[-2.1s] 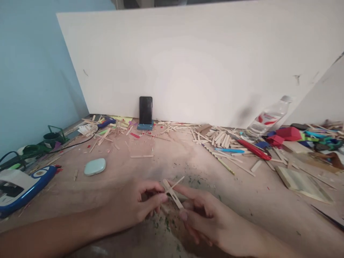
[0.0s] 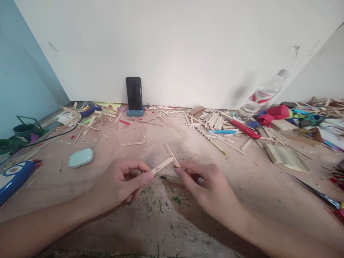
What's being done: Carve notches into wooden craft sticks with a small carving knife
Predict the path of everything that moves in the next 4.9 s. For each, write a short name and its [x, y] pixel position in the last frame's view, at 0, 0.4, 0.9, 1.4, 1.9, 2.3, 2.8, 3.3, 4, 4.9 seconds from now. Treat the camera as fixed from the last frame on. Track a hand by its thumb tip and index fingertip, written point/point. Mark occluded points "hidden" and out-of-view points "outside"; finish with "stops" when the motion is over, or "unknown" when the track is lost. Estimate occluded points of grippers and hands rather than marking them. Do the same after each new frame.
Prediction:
notched wooden craft stick: [173, 157] [162, 172] [190, 130] [164, 144] stops
notched wooden craft stick: [161, 166] [166, 171] [165, 172] [141, 147] stops
wooden craft stick: [133, 143] [133, 143] [133, 143] [133, 143] [133, 143] [132, 142] [154, 174] [161, 182] [160, 183] [159, 186]
small carving knife with wooden handle: [180, 181] [180, 181] [180, 181] [180, 181] [180, 181] [180, 181] [181, 183] [181, 177] [180, 166] [178, 174]
left hand: [161, 176]/[149, 186] [165, 185]/[156, 191] [165, 188]/[149, 195] [99, 117]/[99, 109] [132, 147]/[129, 140] [133, 145]/[129, 140] [150, 174]/[145, 171] [158, 184]/[154, 180] stops
right hand: [170, 165]/[179, 183] [168, 187]/[162, 198] [188, 149]/[194, 159] unknown

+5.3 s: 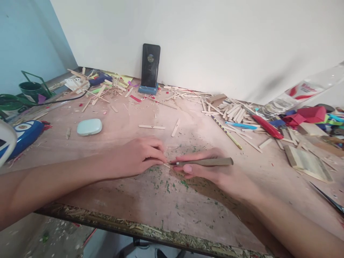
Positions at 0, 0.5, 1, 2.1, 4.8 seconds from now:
small carving knife with wooden handle: [202, 162] [200, 164] [199, 165] [197, 162] [201, 170]
right hand: [178, 168]/[171, 162] [174, 168]/[171, 165] [174, 167]/[170, 164] [175, 166]/[170, 163] [178, 167]/[175, 168]

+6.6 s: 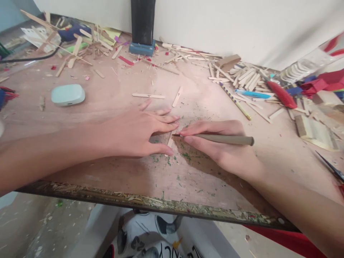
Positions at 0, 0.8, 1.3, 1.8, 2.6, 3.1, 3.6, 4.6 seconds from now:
left hand: [175, 152]/[181, 126] [176, 152]/[184, 128] [176, 150]/[183, 127] [176, 154]/[183, 131] [178, 156]/[184, 127] [178, 158]/[184, 128] stops
right hand: [182, 136]/[179, 138] [186, 137]/[182, 141] [185, 140]/[185, 143] [184, 138]/[182, 136] [185, 140]/[181, 136] [185, 139]/[181, 137] [185, 139]/[181, 136] [186, 141]/[183, 143]

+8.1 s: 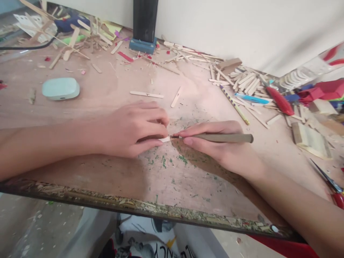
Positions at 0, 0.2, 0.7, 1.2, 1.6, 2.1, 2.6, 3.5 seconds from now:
wooden craft stick: [168, 138] [168, 138] [170, 138] [170, 136] [170, 136] [170, 137] [170, 136] [176, 137]
small carving knife with wooden handle: [213, 138] [212, 135] [213, 133] [212, 132] [212, 131] [212, 133] [213, 132] [224, 123]
left hand: [163, 138]/[162, 141] [163, 137]/[158, 143] [161, 133]/[158, 141] [157, 130]/[158, 142] [156, 131]/[157, 143] [159, 130]/[160, 143] stops
right hand: [177, 139]/[177, 136] [177, 139]/[177, 136] [181, 138]/[179, 134] [180, 138]/[178, 134] [180, 138]/[178, 133] [180, 138]/[179, 137] [180, 139]/[182, 136] [199, 117]/[191, 119]

